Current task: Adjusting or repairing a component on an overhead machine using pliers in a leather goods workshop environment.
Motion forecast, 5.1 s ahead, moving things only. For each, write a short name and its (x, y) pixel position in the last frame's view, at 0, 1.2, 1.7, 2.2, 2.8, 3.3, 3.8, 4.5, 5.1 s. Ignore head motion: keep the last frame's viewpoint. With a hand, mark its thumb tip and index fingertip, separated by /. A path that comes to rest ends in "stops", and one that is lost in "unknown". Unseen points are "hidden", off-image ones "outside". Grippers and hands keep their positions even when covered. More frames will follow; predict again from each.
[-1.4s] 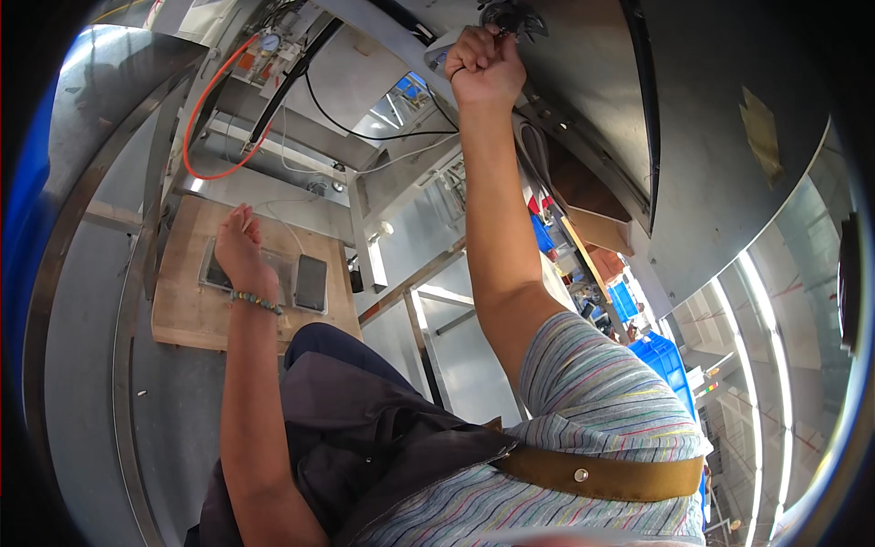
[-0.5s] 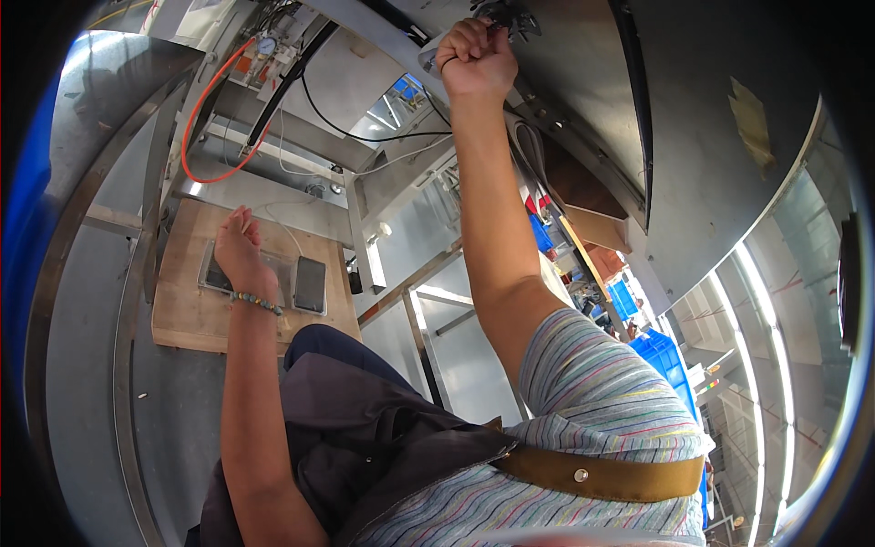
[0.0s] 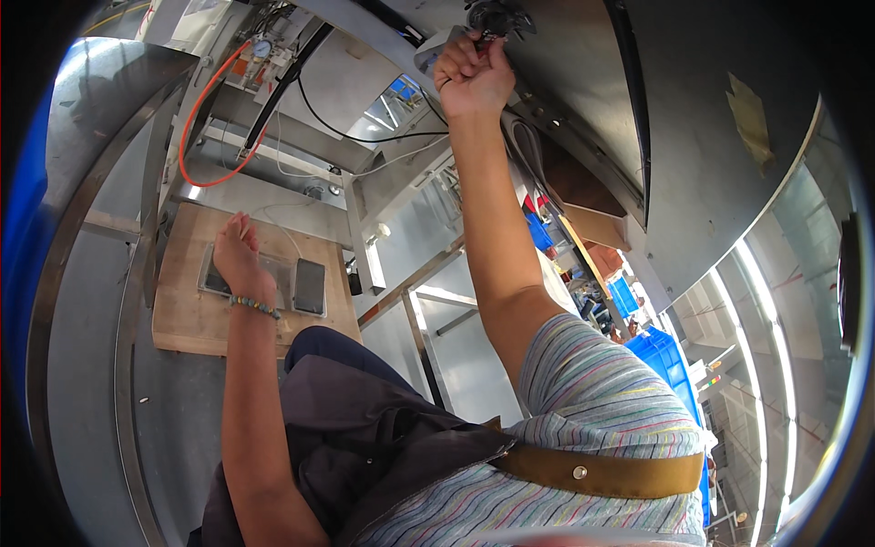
small red-handled pliers with black cord: (483, 40) (486, 31) (486, 29) (477, 32) (482, 32) (487, 48) (490, 42) (501, 52) (362, 168)
left hand: (234, 218)/(238, 213) (233, 219)/(237, 212) (232, 219)/(237, 213) (232, 222)/(238, 216) (233, 223)/(237, 217) (233, 222)/(237, 216) (233, 222)/(236, 217) (231, 225)/(234, 222) (351, 175)/(349, 156)
right hand: (501, 38)/(480, 40) (503, 30)/(479, 32) (503, 27)/(481, 29) (488, 24)/(468, 34) (493, 21)/(474, 34) (500, 37)/(479, 48) (505, 31)/(484, 40) (510, 57)/(496, 67) (368, 185)/(376, 168)

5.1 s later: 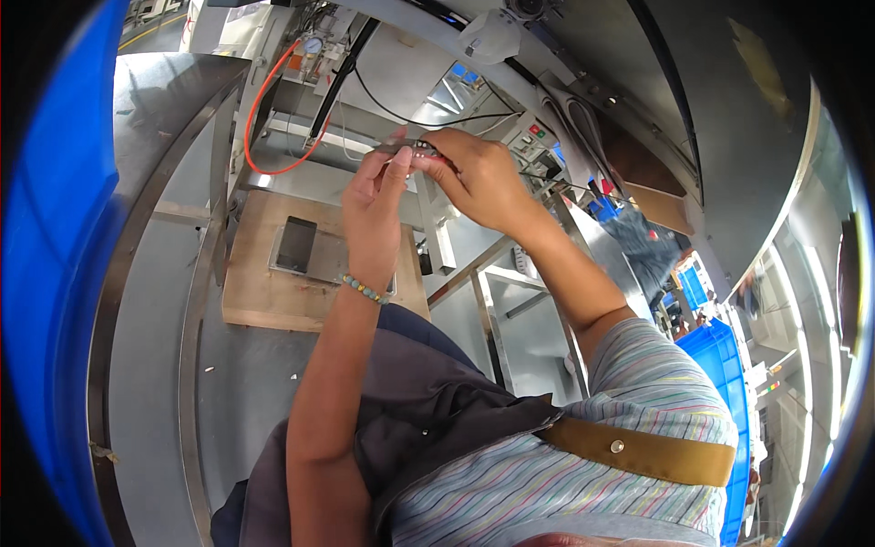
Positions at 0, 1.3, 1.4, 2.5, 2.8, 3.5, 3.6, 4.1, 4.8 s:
small red-handled pliers with black cord: (417, 149) (555, 23) (554, 22) (554, 24) (554, 24) (559, 32) (558, 32) (557, 26) (556, 24)
left hand: (407, 155)/(405, 138) (291, 177)/(289, 166) (291, 177)/(289, 167) (293, 177)/(296, 167) (290, 176)/(294, 165) (297, 178)/(300, 167) (298, 177)/(301, 169) (299, 177)/(301, 171) (305, 181)/(307, 174)
right hand: (423, 164)/(431, 148) (563, 26)/(549, 39) (563, 26)/(549, 39) (562, 23)/(547, 27) (562, 24)/(547, 27) (569, 37)/(553, 43) (568, 36)/(553, 42) (564, 29)/(548, 33) (562, 25)/(548, 35)

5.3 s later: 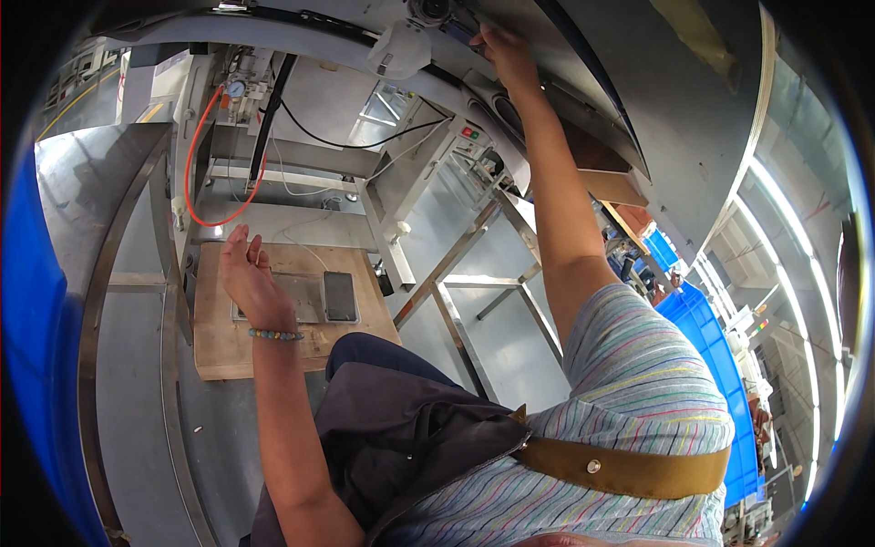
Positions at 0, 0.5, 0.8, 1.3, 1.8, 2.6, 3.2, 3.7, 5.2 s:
small red-handled pliers with black cord: (473, 26) (467, 23) (463, 19) (468, 22) (469, 21) (462, 21) (466, 31) (439, 45) (435, 33)
right hand: (480, 27)/(472, 42) (475, 23)/(464, 38) (471, 18)/(460, 35) (477, 23)/(466, 38) (476, 23)/(466, 39) (470, 19)/(464, 37) (476, 31)/(467, 51) (452, 28)/(433, 52) (443, 23)/(435, 40)

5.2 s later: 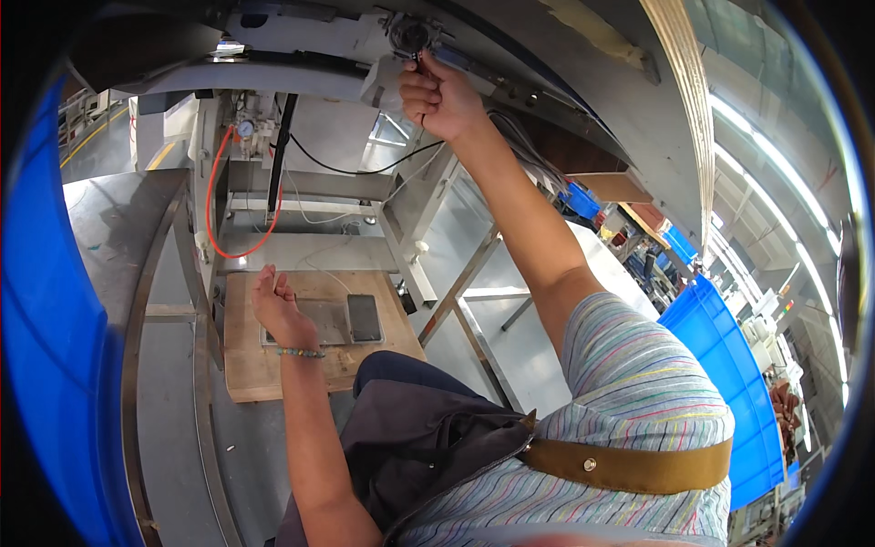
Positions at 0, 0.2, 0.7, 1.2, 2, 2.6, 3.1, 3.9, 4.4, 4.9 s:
small red-handled pliers with black cord: (418, 63) (418, 66) (412, 51) (410, 62) (417, 71) (410, 63) (402, 62) (402, 59) stops
right hand: (424, 52)/(419, 71) (426, 55)/(419, 73) (414, 47)/(411, 60) (415, 50)/(410, 68) (423, 56)/(411, 78) (413, 49)/(405, 73) (412, 49)/(391, 69) (414, 48)/(396, 64) (410, 45)/(394, 59) (411, 45)/(394, 56)

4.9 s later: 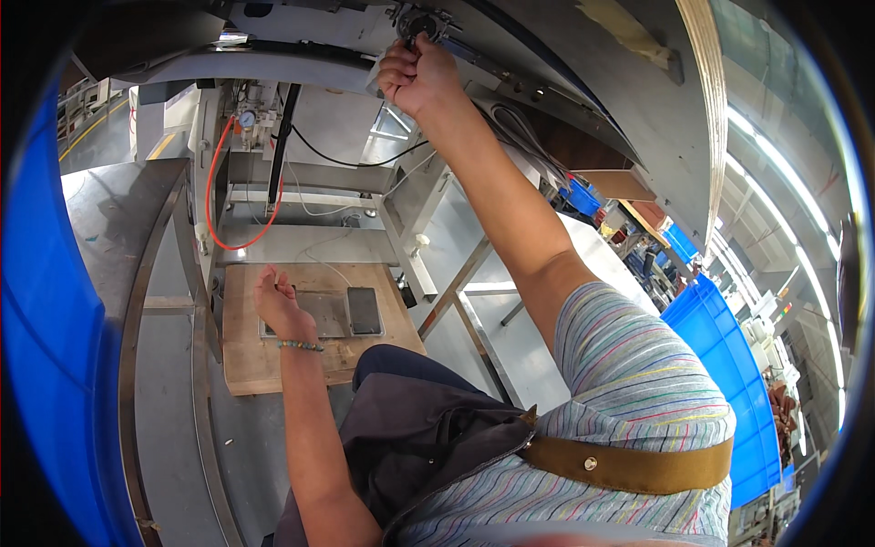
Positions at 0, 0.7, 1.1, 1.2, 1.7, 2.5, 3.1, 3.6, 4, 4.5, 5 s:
small red-handled pliers with black cord: (412, 44) (410, 45) (409, 48) (417, 52) (414, 47) (414, 49) (415, 47) (413, 47) (397, 65) (365, 240) (383, 250)
right hand: (420, 36)/(403, 47) (421, 37)/(405, 49) (423, 34)/(403, 55) (428, 38)/(409, 56) (420, 40)/(406, 51) (423, 39)/(409, 52) (425, 37)/(409, 51) (425, 34)/(408, 52) (387, 72)/(376, 103) (368, 178)/(360, 167) (427, 26)/(433, 20)

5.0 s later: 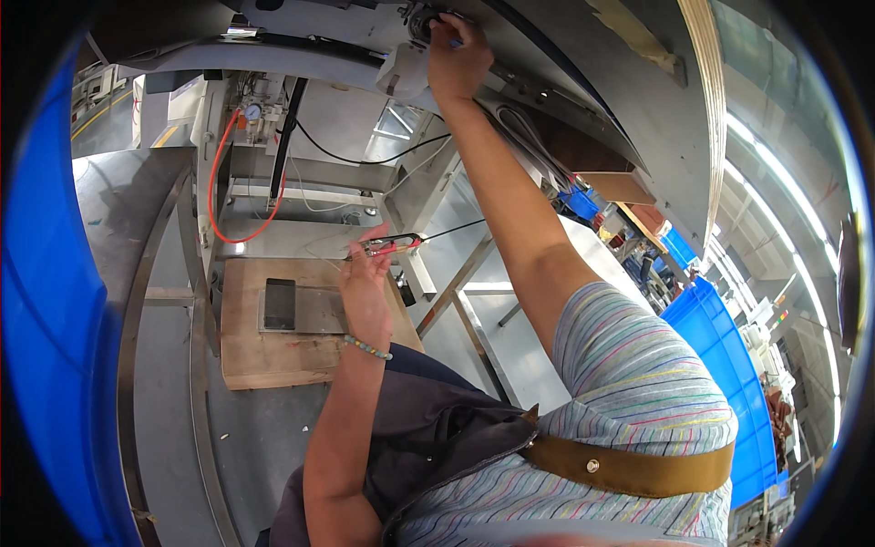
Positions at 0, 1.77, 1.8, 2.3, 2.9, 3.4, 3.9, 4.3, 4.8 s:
small red-handled pliers with black cord: (388, 245) (382, 209) (394, 182) (443, 59) (440, 51) (439, 50) (441, 48) (444, 48) (449, 51)
left hand: (351, 244)/(375, 235) (332, 238)/(344, 219) (342, 239)/(352, 218) (499, 305)/(492, 278) (486, 293)/(485, 264) (486, 292)/(485, 263) (483, 290)/(483, 262) stops
right hand: (438, 26)/(444, 21) (380, 220)/(372, 219) (398, 185)/(387, 193) (449, 56)/(442, 68) (444, 48)/(438, 56) (446, 47)/(434, 59) (443, 48)/(432, 62) (444, 48)/(430, 62) (443, 51)/(439, 66)

